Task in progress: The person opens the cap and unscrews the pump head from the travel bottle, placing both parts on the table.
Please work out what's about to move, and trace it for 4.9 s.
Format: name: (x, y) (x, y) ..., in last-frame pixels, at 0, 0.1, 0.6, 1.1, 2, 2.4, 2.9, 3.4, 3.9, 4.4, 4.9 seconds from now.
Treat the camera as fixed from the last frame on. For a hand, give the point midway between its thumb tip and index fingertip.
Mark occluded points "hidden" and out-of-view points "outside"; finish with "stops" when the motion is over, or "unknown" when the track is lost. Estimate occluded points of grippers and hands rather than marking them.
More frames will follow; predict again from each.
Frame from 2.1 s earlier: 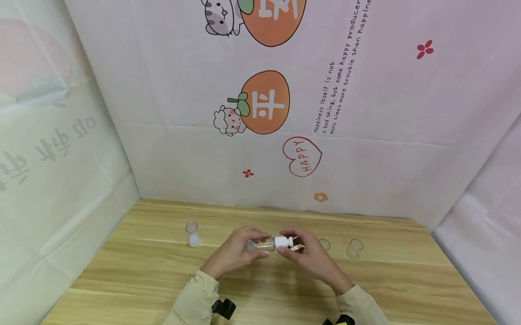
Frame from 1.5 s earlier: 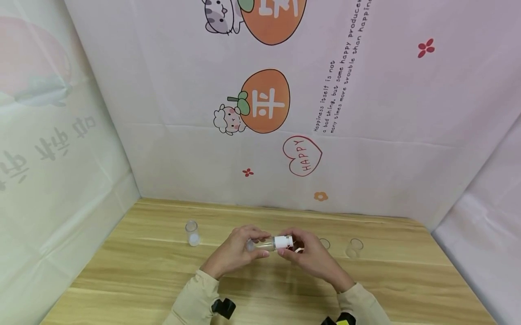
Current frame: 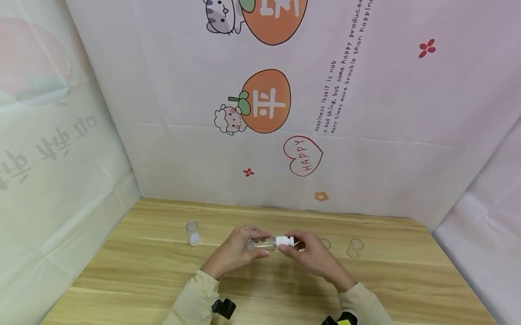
clear travel bottle: (261, 245) (261, 245) (261, 245) (262, 246) (253, 239) (248, 237) (241, 234) (239, 232) stops
white pump head: (285, 241) (285, 242) (284, 242) (285, 243) (284, 242) (280, 245) (273, 247) (267, 245) (263, 246) stops
left hand: (276, 246) (276, 245) (275, 247) (275, 248) (265, 241) (259, 238) (253, 233) (249, 232) stops
right hand: (284, 243) (284, 244) (283, 245) (284, 245) (282, 243) (278, 246) (272, 247) (267, 246) (264, 246) stops

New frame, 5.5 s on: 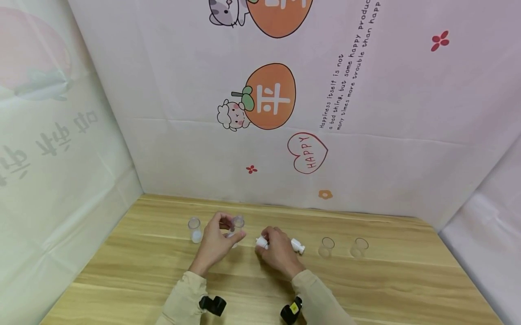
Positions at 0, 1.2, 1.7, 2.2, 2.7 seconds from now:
right hand: (264, 242) (278, 244) (283, 245) stops

